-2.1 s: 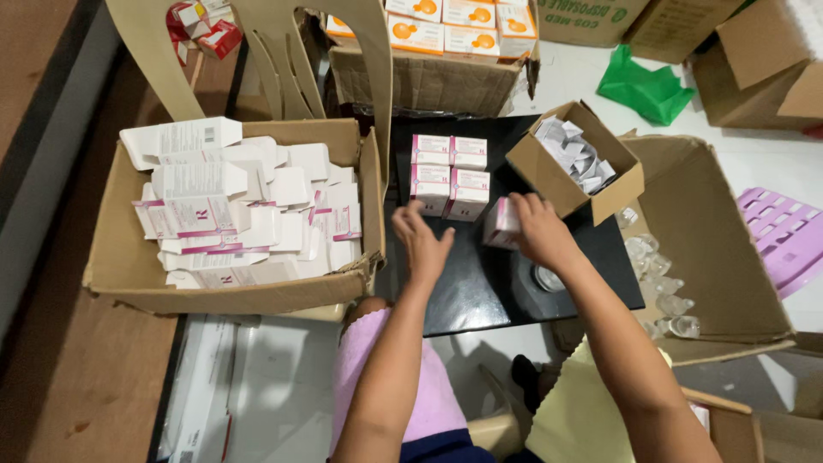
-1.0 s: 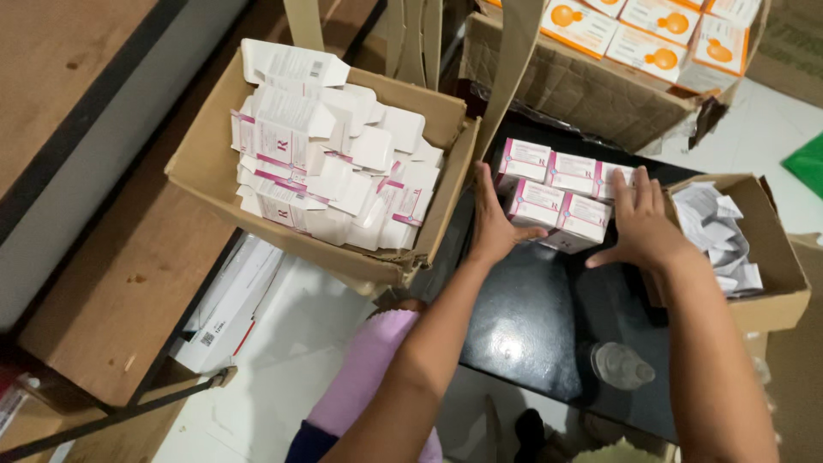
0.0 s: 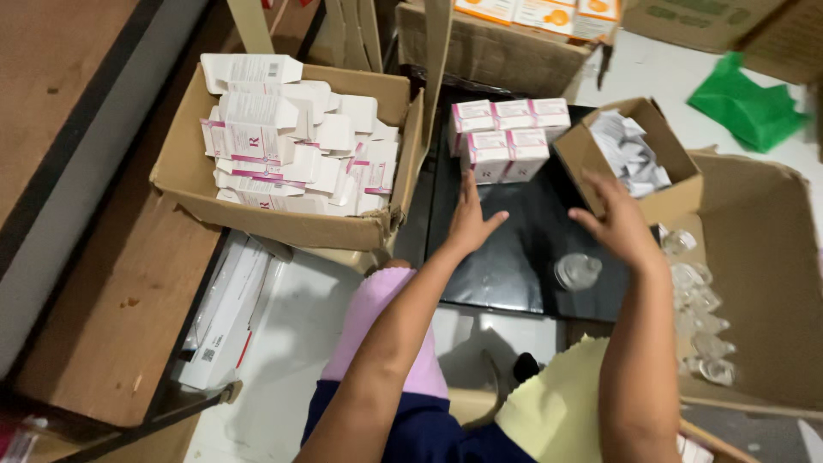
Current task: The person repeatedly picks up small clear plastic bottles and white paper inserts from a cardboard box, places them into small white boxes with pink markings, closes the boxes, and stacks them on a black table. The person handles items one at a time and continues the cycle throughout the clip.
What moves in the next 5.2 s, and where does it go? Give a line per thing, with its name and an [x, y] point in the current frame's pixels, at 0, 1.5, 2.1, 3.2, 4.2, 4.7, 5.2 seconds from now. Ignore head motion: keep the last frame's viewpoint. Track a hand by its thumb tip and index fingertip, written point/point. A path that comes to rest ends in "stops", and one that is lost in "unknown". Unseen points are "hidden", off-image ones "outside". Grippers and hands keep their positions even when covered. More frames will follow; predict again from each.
white and pink carton: [257, 109] [257, 109] [257, 109] [257, 109] [242, 123] [235, 80] [470, 198]
small clear plastic bottle: [577, 271] [503, 247] [502, 258] [509, 248] stops
white paper insert: hidden hidden [549, 231] [504, 268] [494, 249] stops
left hand: [506, 215]/[466, 172] [511, 270]/[516, 231] [499, 285]/[501, 238] [514, 270]/[506, 226] [275, 159]/[273, 145] [288, 139]/[228, 83] [466, 223]/[451, 185]
right hand: [572, 221]/[588, 178] [640, 174]/[649, 165] [564, 266]/[570, 251] [505, 279]/[525, 245] [494, 259]/[531, 234] [493, 261]/[536, 235] [520, 270]/[572, 225]

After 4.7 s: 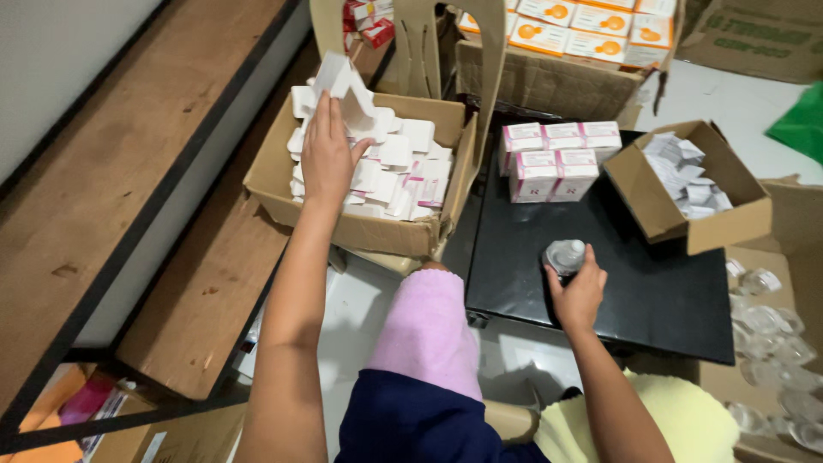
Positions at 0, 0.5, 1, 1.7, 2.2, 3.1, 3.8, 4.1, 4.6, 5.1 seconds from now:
white and pink carton: [342, 93] [527, 187] [552, 231] [579, 257] [565, 259] [590, 244] [511, 204] [535, 216] [535, 223] [566, 269]
small clear plastic bottle: [564, 257] [567, 258] [567, 258] [567, 258] [567, 258] [567, 258] [567, 258] [567, 258] [589, 253] [602, 248]
white paper insert: [549, 261] [547, 262] [547, 262] [547, 262] [547, 262] [547, 262] [547, 262] [547, 262] [571, 253] [581, 242]
left hand: [371, 145]/[332, 98] [521, 222]/[509, 187] [538, 269]/[543, 229] [572, 294]/[569, 232] [574, 297]/[563, 229] [553, 270]/[528, 196] [528, 237]/[506, 205] [544, 250]/[522, 215] [547, 254]/[519, 211] [552, 298]/[563, 241]
right hand: [545, 270]/[590, 247] [573, 278]/[628, 235] [547, 260]/[568, 226] [588, 259]/[617, 234] [576, 264]/[574, 237] [643, 252]/[652, 243] [586, 258]/[630, 237] [539, 267]/[615, 243] [567, 258]/[600, 252] [580, 268]/[612, 231]

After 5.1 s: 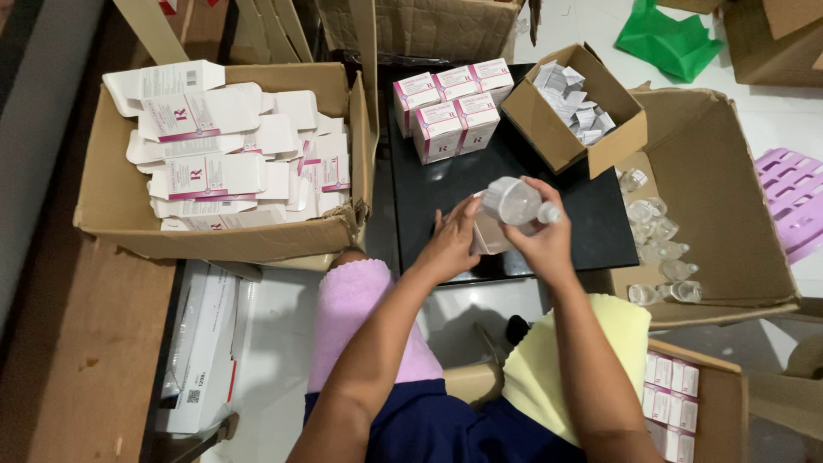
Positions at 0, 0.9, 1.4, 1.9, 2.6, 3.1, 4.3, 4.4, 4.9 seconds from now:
white and pink carton: [487, 229] [489, 230] [490, 233] [498, 227] [491, 226] [491, 228] [513, 130] [512, 124] [510, 100]
small clear plastic bottle: [518, 203] [485, 234] [486, 237] [484, 236] [486, 233] hidden hidden hidden hidden
white and pink carton: [437, 131] [437, 131] [437, 131] [437, 131] [437, 131] [437, 131] [443, 115] [442, 112] [436, 120]
white and pink carton: [414, 94] [414, 94] [414, 94] [414, 94] [414, 94] [414, 94] [412, 77] [411, 77] [418, 76]
left hand: [478, 256]/[478, 198] [458, 258]/[477, 196] [466, 260]/[486, 201] [480, 263]/[478, 196] [492, 257]/[468, 193] [490, 259]/[479, 208] [474, 150]/[448, 77] [471, 143]/[447, 64] [450, 151]/[457, 81]
right hand: [500, 226]/[524, 181] [484, 261]/[483, 214] [483, 255]/[488, 224] [502, 256]/[484, 248] [515, 231]/[510, 215] [487, 233]/[495, 222] [521, 149]/[518, 138] [522, 143]/[519, 134] [516, 123]/[514, 116]

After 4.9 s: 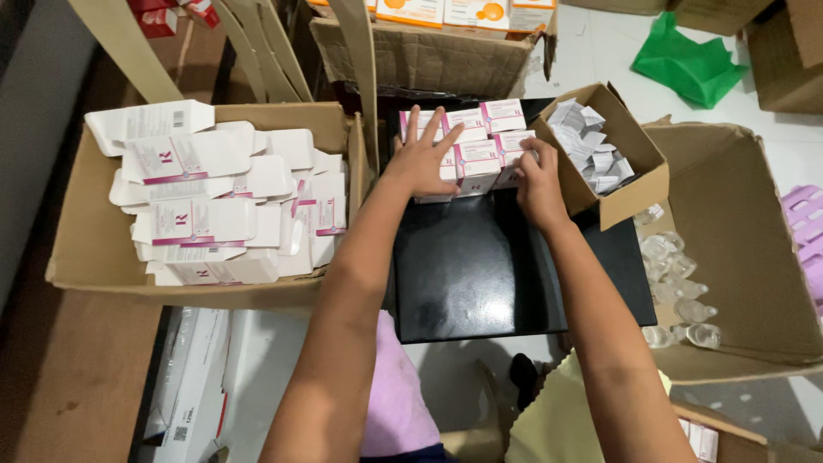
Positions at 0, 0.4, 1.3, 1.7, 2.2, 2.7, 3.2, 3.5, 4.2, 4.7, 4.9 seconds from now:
white and pink carton: [195, 220] [195, 220] [163, 170] [474, 259] [484, 266] [504, 302] [501, 308] [500, 309] [494, 301] [454, 259] [480, 279]
white and pink carton: [437, 172] [427, 178] [442, 191] stops
white and pink carton: [477, 166] [469, 168] [484, 183] stops
white and pink carton: [419, 126] [403, 137] [425, 148] stops
white and pink carton: [464, 125] [446, 130] [470, 139] stops
left hand: [452, 197]/[461, 125] [438, 197]/[428, 133] [132, 180]/[113, 94] [423, 222]/[452, 193] [490, 277]/[454, 218] [510, 316]/[507, 263] [508, 314]/[492, 247] [508, 317]/[494, 247] [505, 297]/[496, 245] [464, 230]/[431, 194] [557, 279]/[548, 234]
right hand: [522, 171]/[520, 166] [499, 198]/[497, 178] [493, 287]/[491, 267] [474, 313]/[506, 240] [514, 282]/[537, 242] [572, 257]/[566, 239] [549, 278]/[549, 274] [546, 284]/[551, 278] [524, 301]/[530, 278] [542, 264]/[564, 234] [597, 264]/[621, 240]

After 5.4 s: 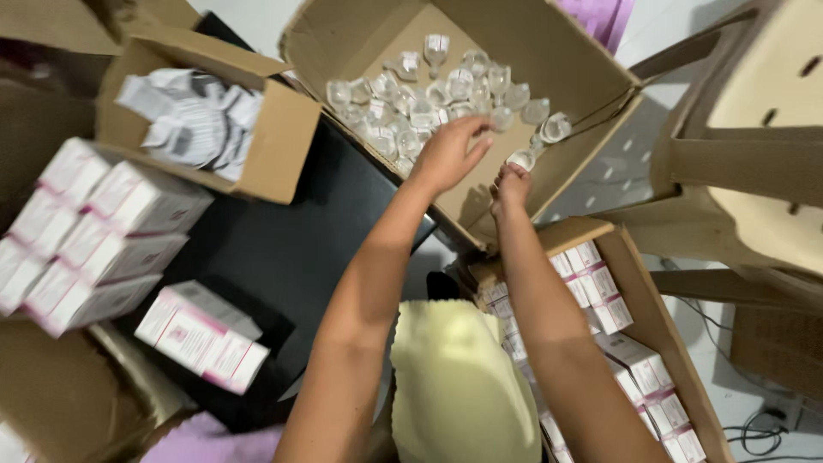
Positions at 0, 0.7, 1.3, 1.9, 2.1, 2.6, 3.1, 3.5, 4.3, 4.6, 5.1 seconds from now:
small clear plastic bottle: [519, 162] [497, 144] [475, 123] [303, 266] [303, 266] [303, 266] [305, 264] [331, 235] [320, 227] [319, 222] [302, 236]
white paper insert: hidden hidden hidden hidden [246, 99] [231, 41] [363, 230] [313, 224] [326, 245] [310, 234] [289, 254]
left hand: [489, 140]/[491, 123] [471, 136]/[465, 111] [458, 144]/[448, 117] [243, 315]/[233, 299] [238, 315]/[229, 301] [221, 306]/[210, 294] [299, 294]/[279, 273] [327, 265]/[301, 234] [334, 257]/[293, 240] [346, 297]/[320, 255] [248, 324]/[253, 297]
right hand: [502, 164]/[510, 161] [474, 168]/[485, 150] [458, 133]/[484, 98] [281, 202]/[281, 178] [274, 119]/[255, 114] [251, 75]/[260, 76] [368, 223]/[366, 196] [351, 217]/[342, 208] [325, 243]/[335, 202] [315, 243]/[321, 201] [297, 255]/[303, 217]

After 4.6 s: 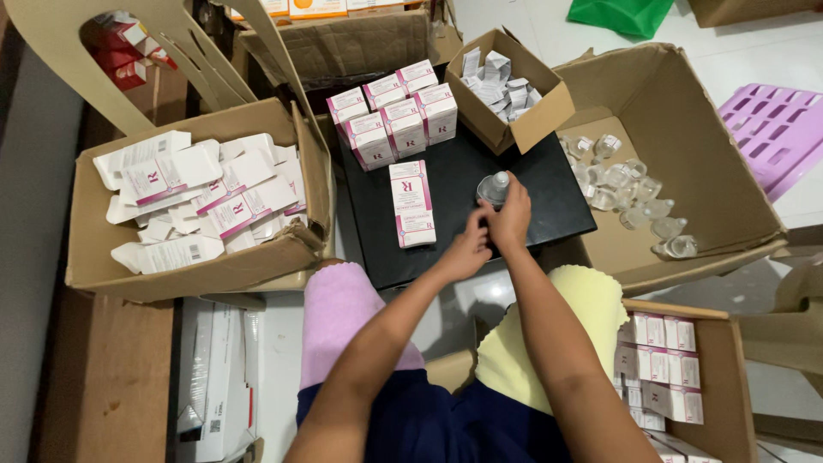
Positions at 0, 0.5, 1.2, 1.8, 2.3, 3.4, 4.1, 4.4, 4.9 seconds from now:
white and pink carton: [413, 203] [418, 192] [426, 221] [430, 216] [431, 219] [448, 223] [437, 211] stops
small clear plastic bottle: [494, 189] [482, 190] [468, 203] [456, 218] [460, 227] [460, 234] [446, 222] hidden hidden
white paper insert: [482, 194] [465, 197] [449, 214] hidden hidden hidden hidden hidden hidden
left hand: [489, 248]/[488, 208] [422, 224]/[442, 205] [426, 204]/[422, 197] [439, 231]/[427, 186] [432, 227]/[431, 187] [440, 226]/[450, 194] [431, 209]/[418, 175] [440, 224]/[437, 193] [450, 236]/[454, 206]
right hand: [481, 203]/[508, 173] [471, 200]/[492, 176] [465, 225]/[463, 187] [457, 238]/[455, 196] [463, 250]/[455, 209] [468, 245]/[458, 217] [481, 195]/[482, 184] [461, 219]/[461, 214] [476, 205]/[467, 206]

